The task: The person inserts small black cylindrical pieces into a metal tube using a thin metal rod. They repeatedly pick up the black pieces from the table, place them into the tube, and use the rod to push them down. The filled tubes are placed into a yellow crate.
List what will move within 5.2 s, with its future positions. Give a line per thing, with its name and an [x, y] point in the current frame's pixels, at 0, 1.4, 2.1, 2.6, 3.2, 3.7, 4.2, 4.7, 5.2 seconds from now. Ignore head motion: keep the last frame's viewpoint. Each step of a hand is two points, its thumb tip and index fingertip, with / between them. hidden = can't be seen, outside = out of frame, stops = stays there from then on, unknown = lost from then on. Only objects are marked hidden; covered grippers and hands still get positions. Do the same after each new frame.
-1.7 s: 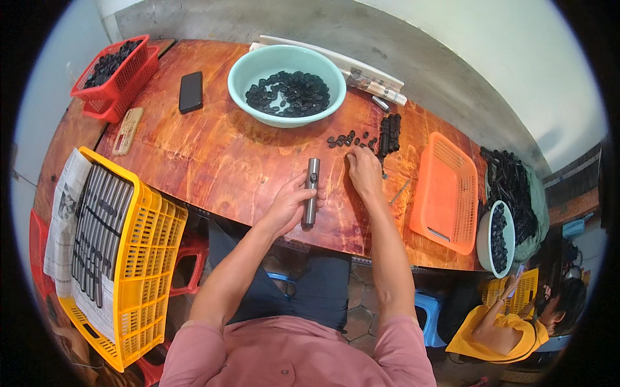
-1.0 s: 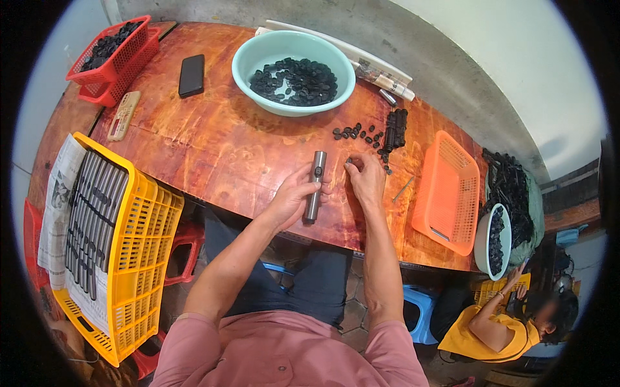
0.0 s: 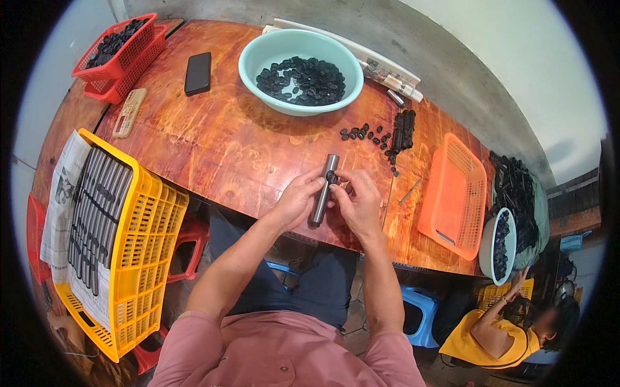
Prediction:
gray metal tube with oval hole: [325, 190] [321, 197] [325, 203] [330, 199] [329, 182] [329, 190] [329, 195] stops
left hand: [323, 178]/[335, 166] [327, 177]/[335, 183] [339, 190]/[342, 195] [343, 204]/[339, 192] [336, 195]/[344, 177] [336, 202]/[344, 185] [335, 204]/[343, 187] [336, 208]/[343, 189] [335, 209]/[340, 194]
right hand: [336, 186]/[339, 174] [344, 178]/[344, 166] [347, 181]/[348, 172] [361, 189]/[360, 176] [356, 187]/[353, 178] [357, 197]/[356, 190] [354, 164]/[359, 167] stops

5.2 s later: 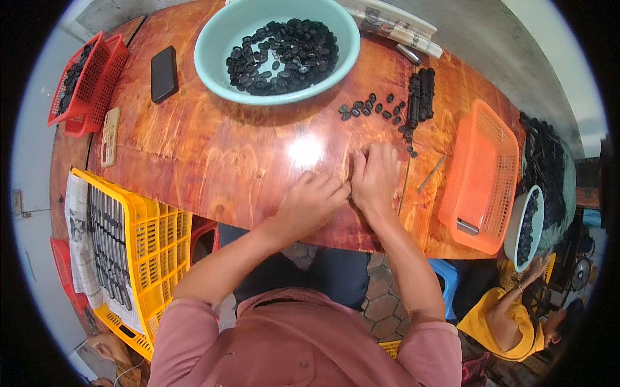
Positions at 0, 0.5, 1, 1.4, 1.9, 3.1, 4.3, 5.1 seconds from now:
gray metal tube with oval hole: [334, 193] [334, 188] [322, 173] [315, 187] [324, 182] [326, 180] [322, 163] [324, 165]
left hand: [341, 204]/[346, 187] [343, 199]/[345, 184] [329, 154]/[335, 157] [322, 160]/[332, 174] [331, 158]/[339, 167] [334, 163]/[340, 165] [334, 172]/[340, 154] [337, 177]/[338, 162]
right hand: [357, 152]/[366, 153] [359, 149]/[367, 151] [388, 141]/[382, 149] [383, 141]/[380, 147] [379, 140]/[377, 147] [374, 139]/[373, 148] [360, 147]/[360, 147] [357, 123]/[366, 119]

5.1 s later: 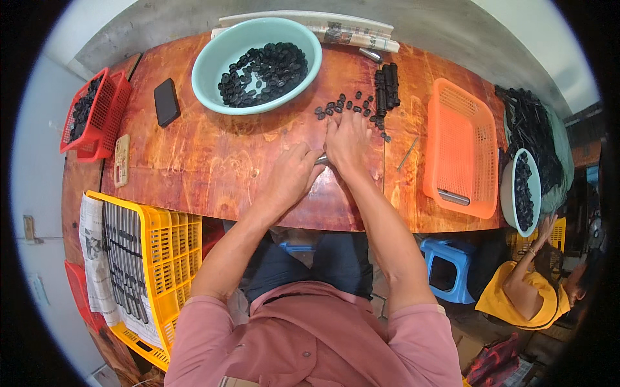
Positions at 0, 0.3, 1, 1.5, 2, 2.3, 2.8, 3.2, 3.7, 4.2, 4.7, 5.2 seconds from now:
gray metal tube with oval hole: [310, 162] [309, 163] [139, 270] [141, 322] [141, 320] [139, 310] [144, 312] stops
gray metal tube with oval hole: [453, 196] [453, 196] [453, 196] [453, 196] [453, 196] [453, 196] [453, 196] [453, 196] [449, 190] [484, 158] [342, 192] [330, 194]
left hand: [321, 169]/[320, 155] [321, 167]/[320, 154] [160, 260]/[143, 244] [150, 307]/[144, 303] [151, 301]/[143, 297] [152, 307]/[142, 300] [132, 302]/[127, 299] [182, 280]/[178, 275] [239, 255]/[239, 250] [271, 233]/[271, 228] [330, 198]/[334, 180] [329, 190]/[336, 182]
right hand: [333, 121]/[342, 118] [332, 119]/[340, 118] [359, 100]/[358, 109] [357, 101]/[359, 112] [355, 104]/[359, 111] [344, 112]/[345, 114] [360, 113]/[364, 113] [419, 111]/[424, 110] [441, 188]/[443, 176] [474, 149]/[481, 135] [349, 177]/[348, 155] [345, 166]/[340, 146]

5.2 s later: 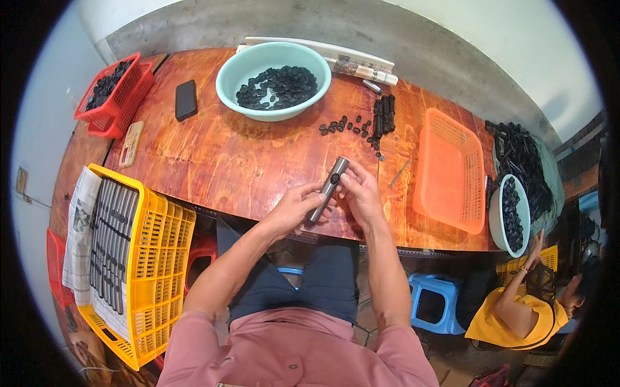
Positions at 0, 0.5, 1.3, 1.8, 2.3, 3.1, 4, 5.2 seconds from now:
gray metal tube with oval hole: [326, 193] [326, 186] [315, 184] stops
thin metal rod: [400, 172] [400, 172] [393, 181] [390, 194] [357, 192] [353, 187] [350, 183] [342, 189]
left hand: [325, 196]/[332, 191] [328, 181]/[336, 179] [317, 178]/[324, 174] [320, 180]/[327, 175] [321, 181]/[327, 175] [321, 182]/[327, 176] [324, 184]/[332, 178] [320, 179]/[327, 176]
right hand: [342, 175]/[339, 159] [343, 176]/[340, 164] [396, 193]/[400, 192] [393, 205]/[398, 207] [370, 191]/[371, 190] [365, 185]/[361, 181] [363, 186]/[362, 181] [352, 192]/[350, 187]

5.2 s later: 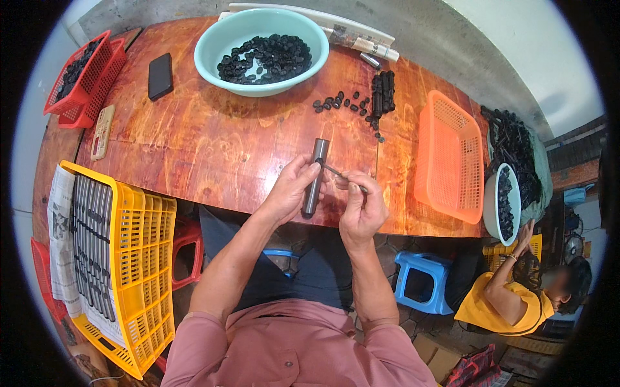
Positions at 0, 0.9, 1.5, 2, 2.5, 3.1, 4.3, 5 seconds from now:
thin metal rod: [345, 178] [390, 173] [402, 169] stops
small black oval piece: hidden hidden hidden hidden [355, 105] [357, 121] [352, 138] [321, 159]
right hand: [355, 181]/[353, 175] [396, 180]/[394, 169] [388, 182]/[392, 173] [372, 148]/[373, 138] [351, 115]/[353, 112] [356, 124]/[358, 122] [354, 138]/[355, 133] [328, 167]/[329, 158]

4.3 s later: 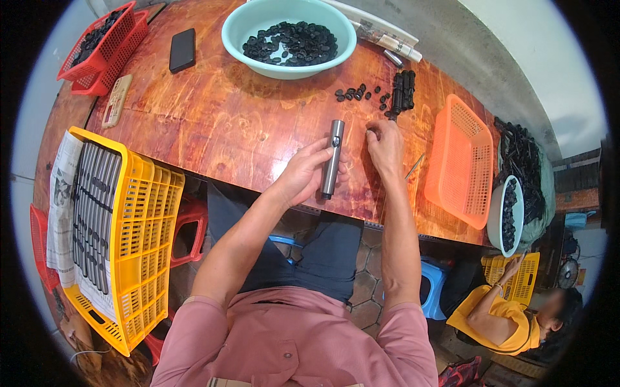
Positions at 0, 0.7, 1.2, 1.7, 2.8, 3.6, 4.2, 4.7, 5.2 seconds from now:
gray metal tube with oval hole: [332, 159] [334, 160] [334, 164] [329, 193] [329, 201] [328, 141] [330, 141] [323, 147] [320, 148]
small black oval piece: [369, 131] [340, 146] [343, 149] hidden hidden hidden hidden hidden hidden
left hand: [331, 148]/[340, 140] [334, 150]/[345, 141] [335, 150]/[345, 146] [339, 170]/[343, 188] [341, 192]/[344, 200] [333, 152]/[332, 142] [340, 149]/[340, 140] [331, 157]/[337, 143] [331, 159]/[335, 143]
right hand: [371, 131]/[373, 127] [345, 154]/[348, 146] [346, 156]/[349, 149] [351, 164]/[348, 156] [359, 179]/[358, 168] [363, 141]/[360, 134] [366, 147]/[365, 137] [358, 154]/[359, 149] [344, 115]/[348, 115]

